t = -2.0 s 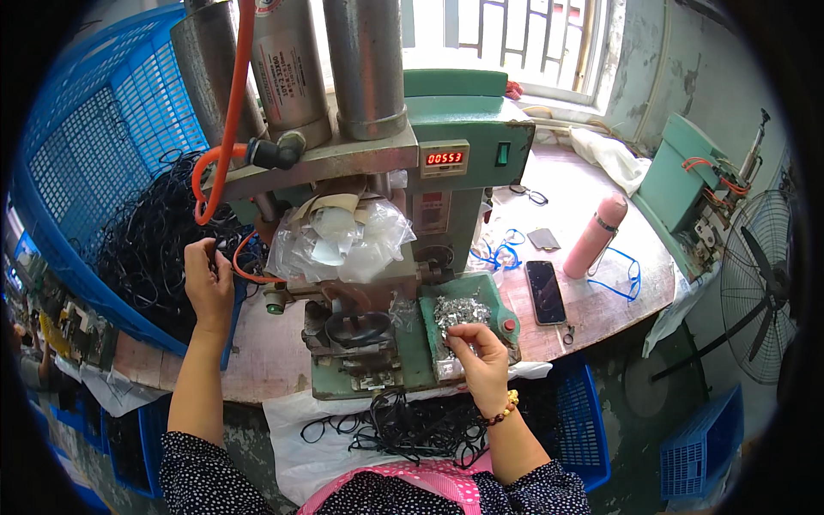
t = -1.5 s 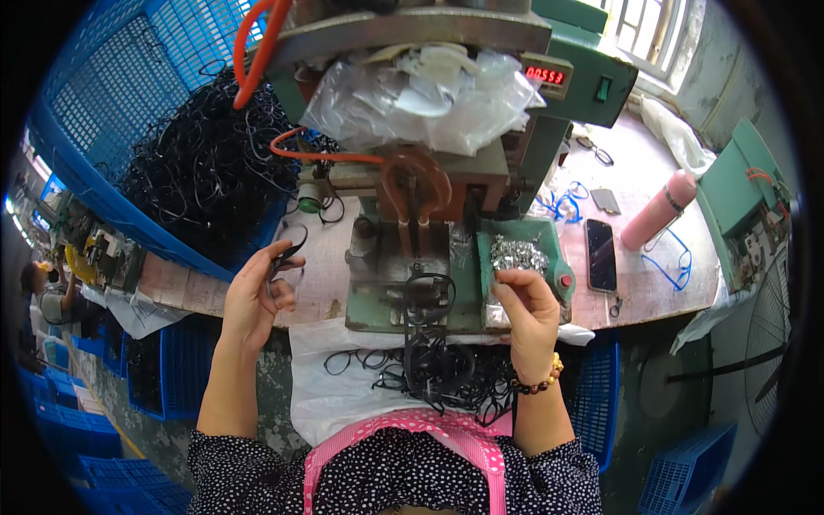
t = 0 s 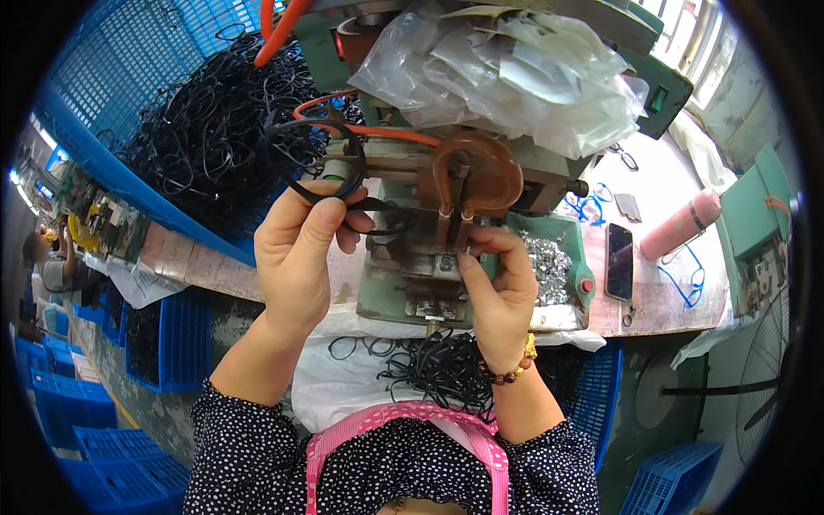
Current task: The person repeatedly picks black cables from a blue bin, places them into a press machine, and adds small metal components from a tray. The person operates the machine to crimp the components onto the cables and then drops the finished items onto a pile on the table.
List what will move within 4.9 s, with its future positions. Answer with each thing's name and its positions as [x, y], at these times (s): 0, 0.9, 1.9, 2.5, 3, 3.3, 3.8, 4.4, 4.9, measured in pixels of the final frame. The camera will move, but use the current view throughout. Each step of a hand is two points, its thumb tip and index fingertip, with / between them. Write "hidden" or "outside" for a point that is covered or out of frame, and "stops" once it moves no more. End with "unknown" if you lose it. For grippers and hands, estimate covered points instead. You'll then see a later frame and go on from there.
black eyeglass frame: [345, 193] [468, 244] [488, 248] [488, 248] [488, 248] hidden hidden hidden hidden
black eyeglass frame: hidden hidden hidden [314, 219] [328, 249] [303, 220] [342, 218] [334, 188] [436, 252]
small metal hinge: hidden hidden hidden [538, 271] [539, 267] [477, 252] [439, 246] [444, 251] hidden
left hand: [325, 206]/[341, 179] [442, 270]/[453, 252] [306, 172]/[306, 154] [316, 212]/[316, 222] [319, 247]/[325, 259] [278, 227]/[298, 213] [321, 225]/[340, 207] [309, 196]/[333, 182] [419, 268]/[431, 256]
right hand: [462, 260]/[472, 232] [538, 268]/[553, 240] [546, 276]/[548, 272] [545, 280]/[543, 273] [541, 277]/[542, 271] [473, 266]/[488, 236] [440, 258]/[468, 215] [442, 257]/[466, 216] [477, 269]/[489, 235]

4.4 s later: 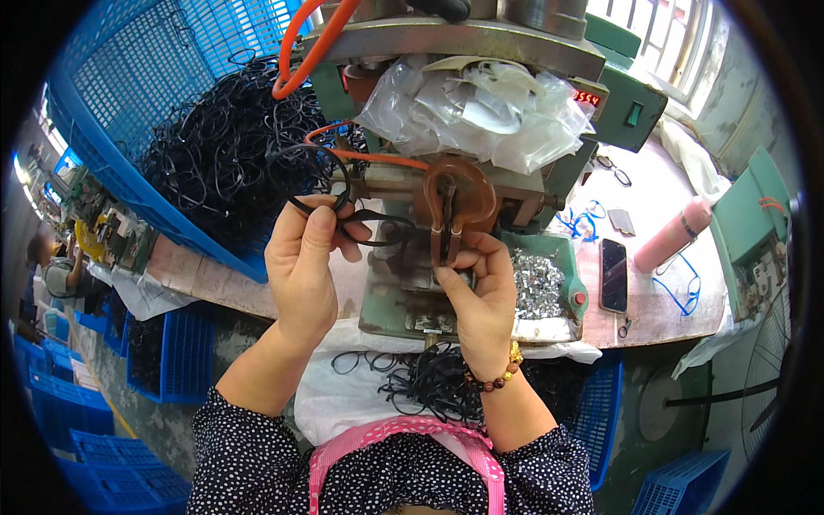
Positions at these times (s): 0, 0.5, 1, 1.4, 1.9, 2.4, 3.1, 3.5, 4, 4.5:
black eyeglass frame: [340, 209] [433, 268] [453, 267] [463, 276] [462, 270] [461, 264] [461, 264] hidden hidden hidden
left hand: [318, 214]/[339, 202] [417, 280]/[427, 270] [438, 286]/[437, 271] [446, 293]/[436, 280] [441, 291]/[433, 279] [392, 284]/[395, 265] [329, 268]/[321, 275] stops
right hand: [438, 272]/[461, 234] [471, 283]/[482, 252] [488, 284]/[497, 258] [571, 275]/[577, 260] [533, 291]/[535, 287] [543, 287]/[544, 282] [540, 287]/[538, 278] stops

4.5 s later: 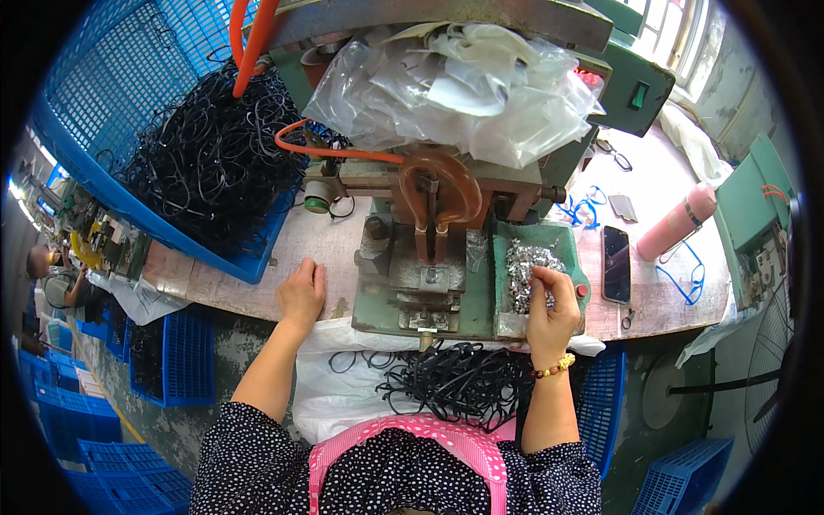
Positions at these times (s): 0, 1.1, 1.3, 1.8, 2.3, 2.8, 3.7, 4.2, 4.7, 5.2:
black eyeglass frame: hidden hidden hidden hidden hidden hidden [301, 174] [348, 256] [324, 253] [324, 204]
small metal hinge: hidden hidden hidden hidden hidden hidden hidden hidden [522, 273] [436, 267]
left hand: [321, 268]/[313, 272] [321, 269]/[313, 274] [321, 269]/[313, 274] [321, 267]/[314, 273] [319, 269]/[311, 258] [322, 244]/[313, 219] [292, 211]/[296, 193] [345, 294]/[353, 268] [317, 250]/[321, 236] [308, 213]/[319, 197]
right hand: [539, 279]/[537, 271] [541, 280]/[541, 271] [541, 281]/[541, 271] [542, 282]/[542, 272] [545, 282]/[544, 272] [548, 281]/[547, 272] [546, 282]/[545, 272] [546, 283]/[543, 272] [524, 285]/[522, 274] [436, 271]/[460, 230]

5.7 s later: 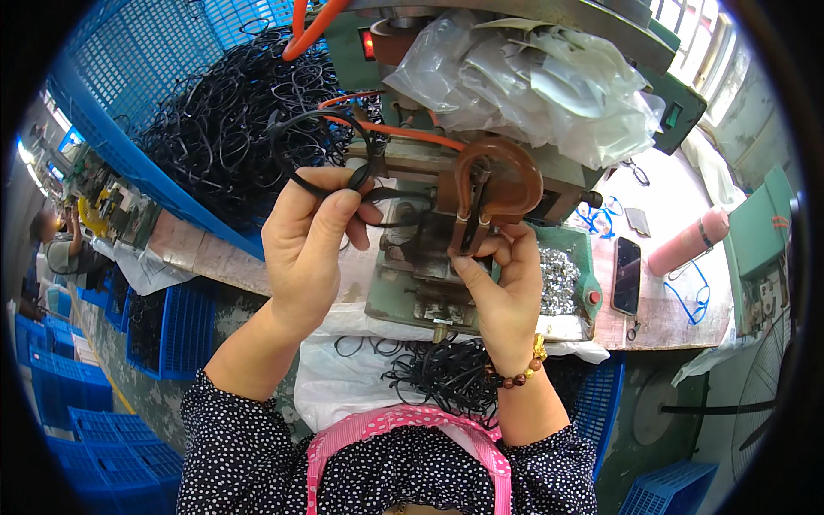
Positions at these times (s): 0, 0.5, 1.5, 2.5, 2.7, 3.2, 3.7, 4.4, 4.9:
black eyeglass frame: [357, 183] [474, 241] [485, 260] [497, 262] [497, 262] hidden hidden hidden hidden
black eyeglass frame: [334, 222] [334, 222] [334, 222] [334, 222] [339, 233] [322, 230] [356, 178] [456, 259] [480, 272]
small metal hinge: hidden hidden hidden hidden hidden [553, 281] [464, 261] hidden hidden
left hand: [347, 200]/[358, 184] [463, 267]/[457, 254] [468, 284]/[460, 260] [325, 239]/[323, 232] [319, 243]/[332, 230] [320, 249]/[316, 247] [338, 197]/[347, 178] [433, 274]/[448, 261] [463, 290]/[468, 266]
right hand: [458, 262]/[486, 221] [540, 274]/[550, 248] [553, 293]/[557, 291] [560, 289]/[559, 283] [561, 290]/[558, 282] [557, 290]/[554, 279] [461, 269]/[486, 231] [475, 276]/[491, 239] [519, 278]/[531, 253]

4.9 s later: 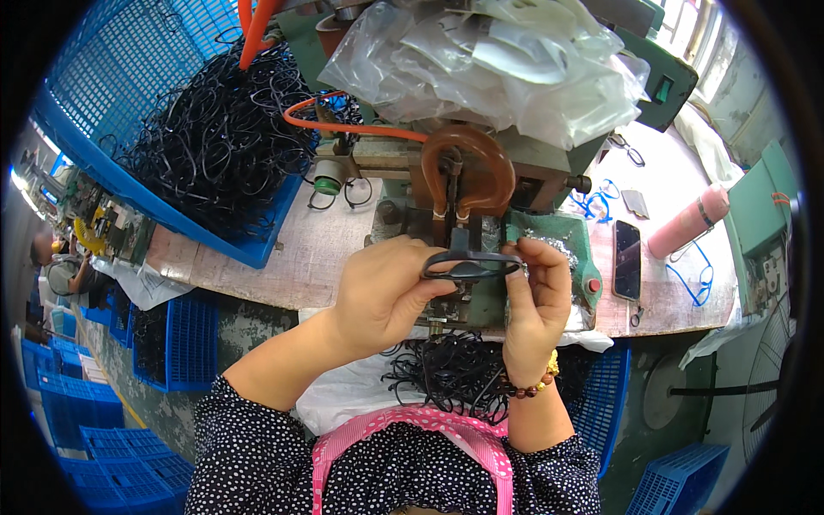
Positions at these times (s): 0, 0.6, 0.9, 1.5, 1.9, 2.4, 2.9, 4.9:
black eyeglass frame: [470, 267] [471, 268] [474, 264] [482, 250] [482, 250] hidden hidden hidden
black eyeglass frame: [340, 194] [340, 194] [340, 194] [334, 222] [333, 229] [347, 244] stops
left hand: [451, 288]/[454, 262] [449, 288]/[450, 262] [451, 283]/[453, 257] [346, 220]/[333, 197] [341, 255]/[337, 239] [335, 279]/[332, 262] [331, 280]/[328, 272] [329, 283]/[328, 272]
right hand: [511, 271]/[522, 244] [547, 292]/[553, 278] [546, 271]/[548, 267] [556, 273]/[554, 262] [556, 272]/[556, 261] [557, 274]/[555, 263] [555, 277]/[552, 265] [551, 277]/[549, 268]

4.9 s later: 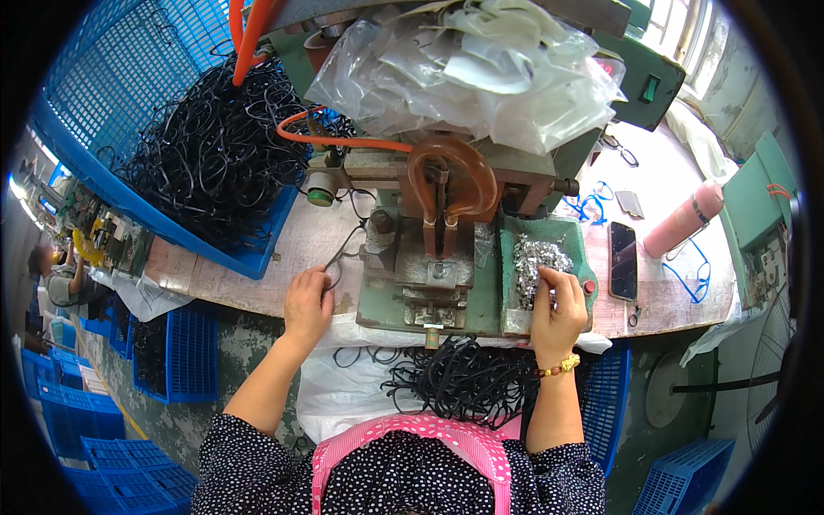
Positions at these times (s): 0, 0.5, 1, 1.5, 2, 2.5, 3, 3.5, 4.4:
black eyeglass frame: [342, 256] [343, 255] [328, 266] [335, 284] [342, 277] [315, 281] [304, 263] [338, 203] [467, 249]
small metal hinge: hidden hidden hidden hidden [552, 278] [536, 267] [502, 264] [439, 262] hidden
left hand: [327, 293]/[326, 282] [327, 293]/[325, 282] [313, 272]/[313, 269] [336, 273]/[332, 269] [341, 272]/[341, 277] [314, 275]/[325, 285] [293, 260]/[312, 253] [321, 218]/[331, 204] [444, 285]/[435, 267]
right hand: [546, 281]/[544, 272] [546, 281]/[544, 272] [555, 280]/[554, 271] [555, 281]/[553, 273] [553, 282]/[555, 276] [538, 281]/[541, 266] [497, 286]/[505, 269] [438, 271]/[469, 222] [578, 277]/[583, 262]

